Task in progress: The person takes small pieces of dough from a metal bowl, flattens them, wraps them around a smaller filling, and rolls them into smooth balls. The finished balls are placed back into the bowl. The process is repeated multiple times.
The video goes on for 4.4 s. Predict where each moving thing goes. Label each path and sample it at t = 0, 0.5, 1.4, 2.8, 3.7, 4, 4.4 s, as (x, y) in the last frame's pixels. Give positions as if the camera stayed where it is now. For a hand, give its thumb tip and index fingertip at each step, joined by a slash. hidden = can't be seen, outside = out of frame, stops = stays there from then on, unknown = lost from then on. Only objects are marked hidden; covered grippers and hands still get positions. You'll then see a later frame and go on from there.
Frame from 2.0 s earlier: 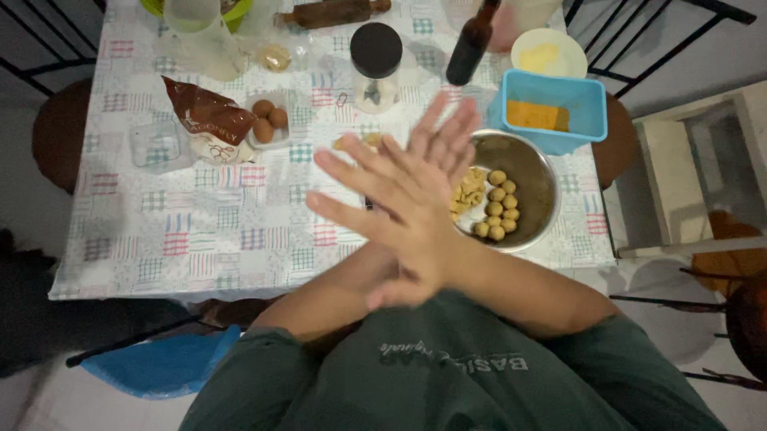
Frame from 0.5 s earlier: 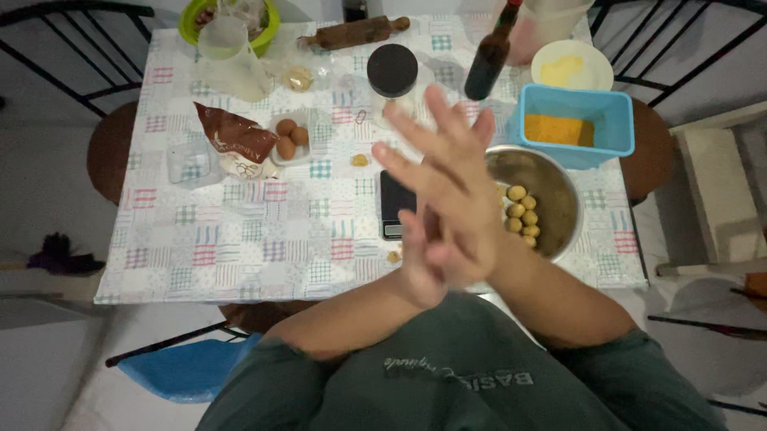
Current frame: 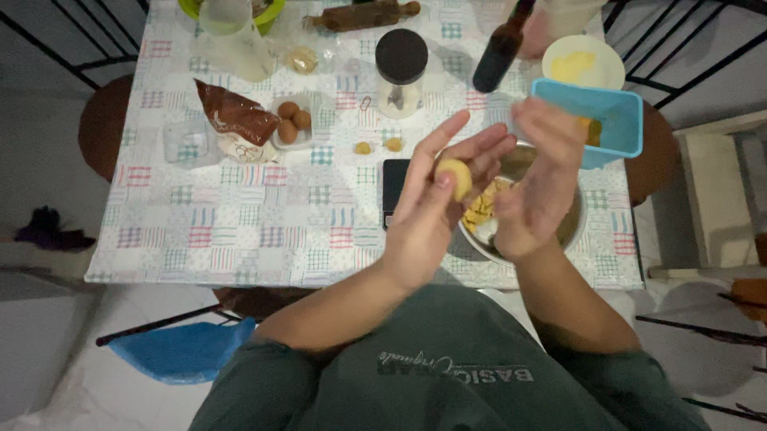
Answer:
smooth yellow dough ball: (454, 178) (514, 178) (542, 182) (566, 216) (557, 204) (525, 210) (457, 241)
left hand: (443, 168)/(462, 116) (482, 215)/(487, 163) (526, 206)/(532, 170) (552, 215)/(555, 203) (450, 242)/(443, 211) (436, 238)/(435, 212) (433, 230)/(432, 201)
right hand: (500, 195)/(510, 125) (523, 197)/(507, 170) (544, 196)/(558, 179) (557, 232)/(575, 217) (565, 203)/(557, 193) (520, 215)/(524, 201) (459, 248)/(455, 235)

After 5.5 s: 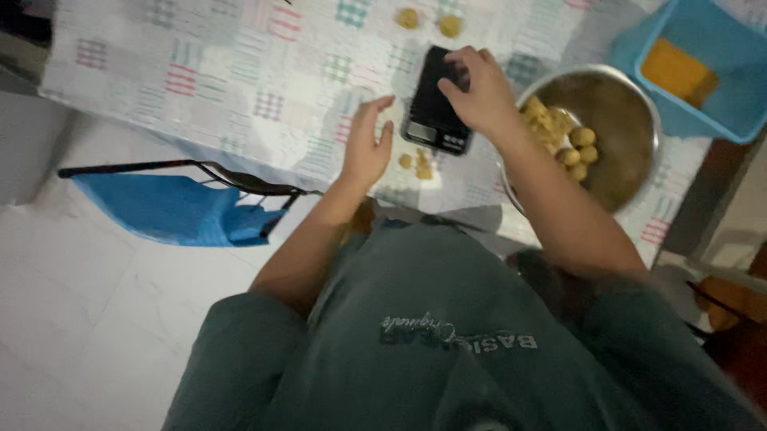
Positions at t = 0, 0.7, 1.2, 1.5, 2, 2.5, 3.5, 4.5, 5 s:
small yellow dough piece: (449, 25) (422, 76) (484, 99) (504, 110) (549, 133) (609, 149) (610, 164) (626, 189) (639, 181)
left hand: (389, 123)/(392, 98) (409, 103)/(408, 55) (474, 95)/(478, 85) (496, 114)/(496, 114) (565, 169)/(591, 109) (613, 160)/(631, 137) (615, 175)/(630, 162) (622, 210)/(670, 193) (633, 221)/(676, 177)
right hand: (446, 82)/(454, 60) (426, 78)/(425, 73) (481, 123)/(503, 95) (503, 119)/(529, 102) (568, 129)/(571, 119) (642, 166)/(654, 154) (614, 204)/(645, 172) (603, 199)/(626, 184) (667, 199)/(692, 174)

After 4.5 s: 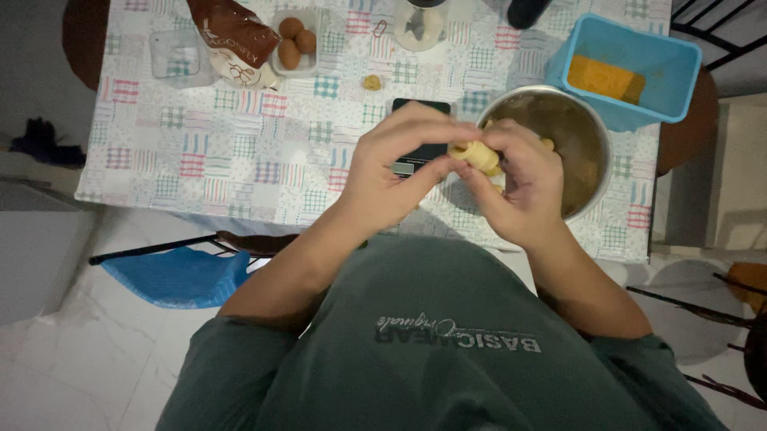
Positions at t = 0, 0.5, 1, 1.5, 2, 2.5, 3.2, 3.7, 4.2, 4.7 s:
small yellow dough piece: (476, 154) (480, 144) (487, 143) (489, 125) (462, 101) (492, 121) (497, 120) (479, 109) (495, 136) (503, 131)
left hand: (457, 165)/(470, 136) (459, 169)/(469, 122) (452, 161)/(477, 127) (471, 147)/(471, 124) (445, 109)/(446, 90) (448, 135)/(471, 116) (472, 145)/(469, 105) (459, 120)/(466, 94) (479, 156)/(489, 117) (479, 139)/(480, 130)
right hand: (453, 165)/(463, 146) (492, 149)/(499, 123) (491, 148)/(499, 121) (496, 127)/(510, 114) (461, 138)/(474, 125) (479, 131)/(504, 109) (495, 139)/(515, 110) (478, 117)/(494, 100) (494, 146)/(506, 126) (490, 154)/(516, 113)

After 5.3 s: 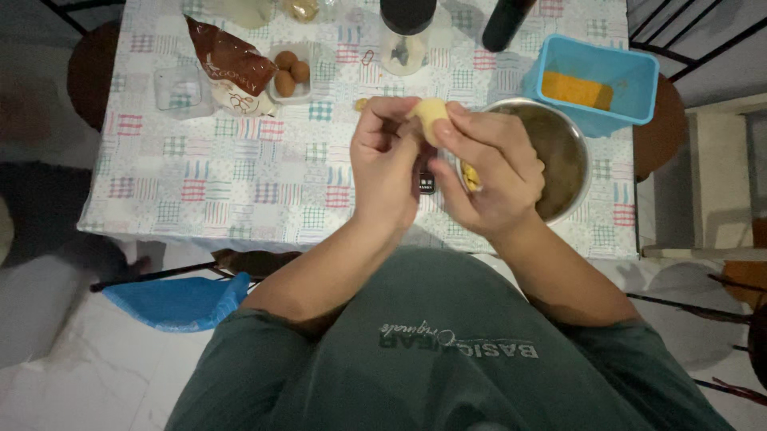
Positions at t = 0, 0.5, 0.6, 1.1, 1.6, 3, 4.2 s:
small yellow dough piece: (431, 119) (482, 142) (465, 153) (461, 131) (472, 145) (457, 130) (414, 117)
left hand: (420, 127)/(413, 118) (461, 178)/(464, 139) (470, 171)/(456, 130) (450, 129)/(456, 133) (452, 153)/(459, 121) (438, 162)/(422, 111) (410, 122)/(407, 90)
right hand: (436, 158)/(444, 138) (477, 160)/(501, 122) (466, 165)/(484, 134) (461, 153)/(479, 138) (471, 180)/(470, 131) (468, 128)/(471, 114) (429, 111)/(429, 93)

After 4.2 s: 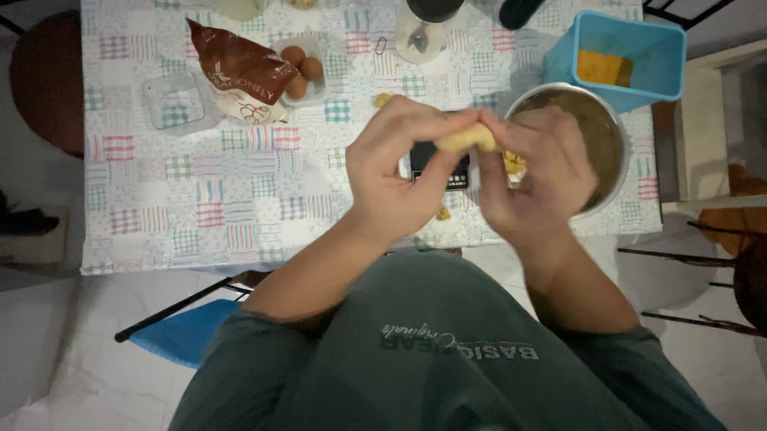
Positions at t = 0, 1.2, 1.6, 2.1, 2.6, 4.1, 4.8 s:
small yellow dough piece: (469, 139) (550, 141) (557, 148) (546, 166) (533, 169) (485, 125) (550, 199)
left hand: (461, 142)/(467, 113) (534, 149)/(547, 129) (546, 152)/(549, 141) (532, 165)/(542, 151) (515, 172)/(526, 160) (470, 149)/(480, 118) (536, 197)/(543, 179)
right hand: (479, 129)/(488, 114) (544, 154)/(562, 132) (558, 190)/(599, 136) (551, 182)/(562, 156) (545, 192)/(564, 149) (486, 129)/(501, 122) (614, 142)/(543, 148)

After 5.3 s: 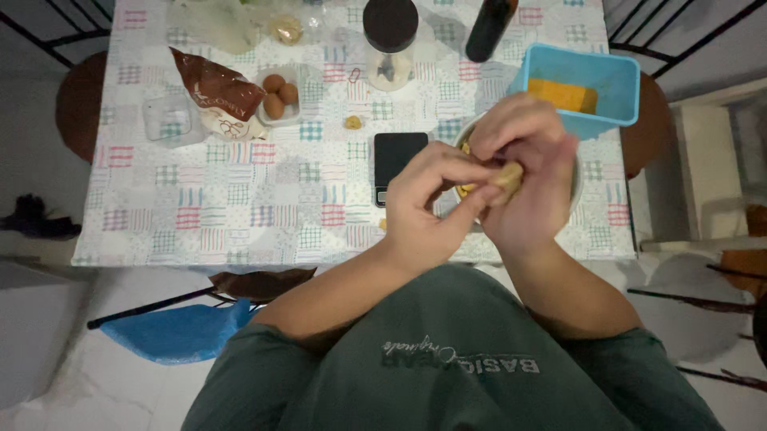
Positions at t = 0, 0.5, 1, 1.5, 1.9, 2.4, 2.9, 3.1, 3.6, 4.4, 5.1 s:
small yellow dough piece: (505, 181) (485, 182) (464, 188) (474, 180) (459, 195) (462, 188) (479, 205) (483, 199) (470, 191) (470, 176) (473, 176)
left hand: (493, 188)/(485, 174) (460, 189)/(461, 162) (443, 187)/(432, 144) (449, 204)/(443, 173) (463, 225)/(463, 174) (444, 192)/(443, 183) (458, 210)/(444, 173) (465, 210)/(458, 190) (453, 213)/(453, 198) (451, 193)/(455, 162) (467, 185)/(461, 168)
right hand: (570, 149)/(496, 153) (451, 201)/(486, 162) (436, 164)/(449, 151) (465, 186)/(477, 161) (480, 190)/(489, 147) (472, 197)/(470, 174) (471, 202)/(498, 198) (468, 201)/(491, 189) (463, 196)/(460, 178) (470, 176)/(483, 154) (476, 181)/(492, 169)

